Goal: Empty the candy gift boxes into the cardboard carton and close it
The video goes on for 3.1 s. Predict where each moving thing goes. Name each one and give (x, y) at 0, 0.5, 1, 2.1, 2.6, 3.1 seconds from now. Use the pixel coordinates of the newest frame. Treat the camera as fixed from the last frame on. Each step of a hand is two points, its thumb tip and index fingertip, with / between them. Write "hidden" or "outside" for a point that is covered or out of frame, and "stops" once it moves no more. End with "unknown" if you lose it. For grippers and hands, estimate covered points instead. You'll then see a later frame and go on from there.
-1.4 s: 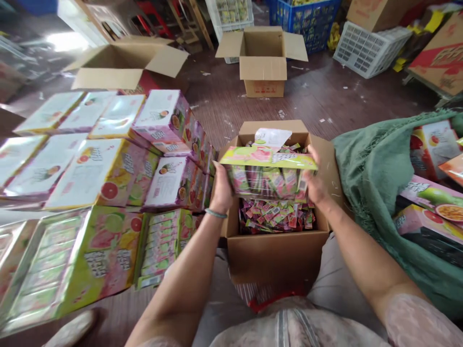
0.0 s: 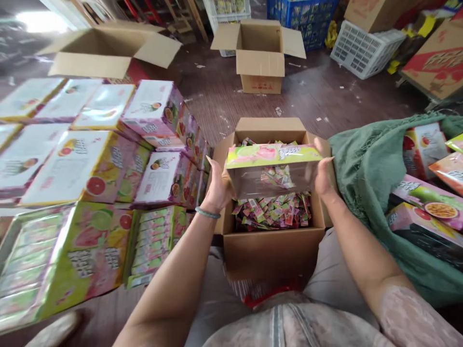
green and pink candy gift box: (273, 168) (269, 170) (363, 144) (395, 149) (436, 167) hidden
left hand: (200, 148)/(233, 144) (211, 142)/(247, 143) (266, 163)/(267, 167) unknown
right hand: (318, 163)/(297, 143) (304, 173)/(312, 147) (439, 179)/(441, 162) (439, 186)/outside (410, 182)/(414, 165) (271, 229)/(269, 203)

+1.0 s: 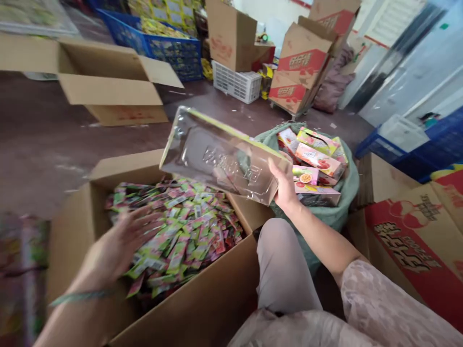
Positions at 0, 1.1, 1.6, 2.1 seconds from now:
green and pink candy gift box: (226, 156) (249, 153) (295, 153) hidden
right hand: (270, 164)/(278, 152) (277, 168)/(289, 150) (289, 167)/(286, 156) (196, 272)/(185, 246)

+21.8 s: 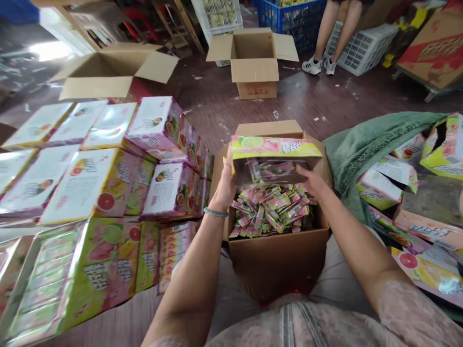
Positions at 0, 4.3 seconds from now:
green and pink candy gift box: (61, 278) (23, 308)
left hand: (222, 156)/(243, 146) (84, 262)/(86, 239)
right hand: (296, 165)/(293, 155) (265, 218)/(256, 198)

